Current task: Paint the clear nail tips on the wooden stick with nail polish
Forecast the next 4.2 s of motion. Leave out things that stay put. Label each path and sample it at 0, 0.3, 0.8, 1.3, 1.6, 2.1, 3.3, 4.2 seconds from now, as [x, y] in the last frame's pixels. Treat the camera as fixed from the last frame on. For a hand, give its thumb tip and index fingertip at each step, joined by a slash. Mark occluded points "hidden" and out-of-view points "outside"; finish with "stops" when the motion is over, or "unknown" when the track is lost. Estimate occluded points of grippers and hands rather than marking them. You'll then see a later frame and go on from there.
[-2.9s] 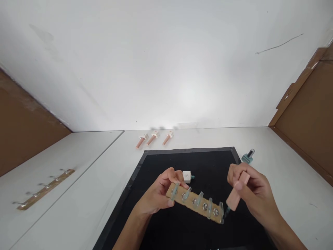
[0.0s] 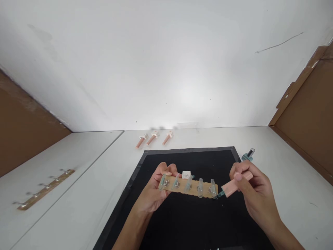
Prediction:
wooden stick with clear nail tips: [188, 187] [188, 187] [187, 189] [188, 193] [187, 194] [186, 195] [191, 197] [194, 203]
pink-handled nail polish brush: [235, 184] [236, 185] [241, 185] [241, 180] [236, 186] [237, 178] [238, 178] [238, 190]
left hand: [166, 192]/[166, 178] [165, 192]/[166, 178] [164, 193]/[165, 179] [164, 197]/[166, 181] [163, 198]/[165, 180] [160, 199]/[164, 180] [166, 199]/[169, 181] [169, 204]/[172, 186]
right hand: [233, 172]/[236, 183] [236, 172]/[237, 183] [241, 173]/[240, 182] [243, 172]/[243, 179] [239, 182]/[237, 182] [240, 179]/[243, 170] [243, 168]/[238, 165] [237, 178]/[230, 172]

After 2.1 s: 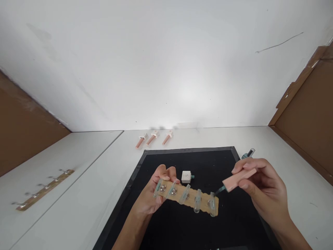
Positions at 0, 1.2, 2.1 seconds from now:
wooden stick with clear nail tips: [186, 197] [191, 198] [194, 204]
pink-handled nail polish brush: [238, 180] [239, 179] [239, 192]
left hand: [160, 201]/[164, 181] [166, 201]/[169, 182] [169, 206]/[172, 187]
right hand: [241, 180]/[245, 171] [244, 169]/[239, 166] [238, 179]/[231, 173]

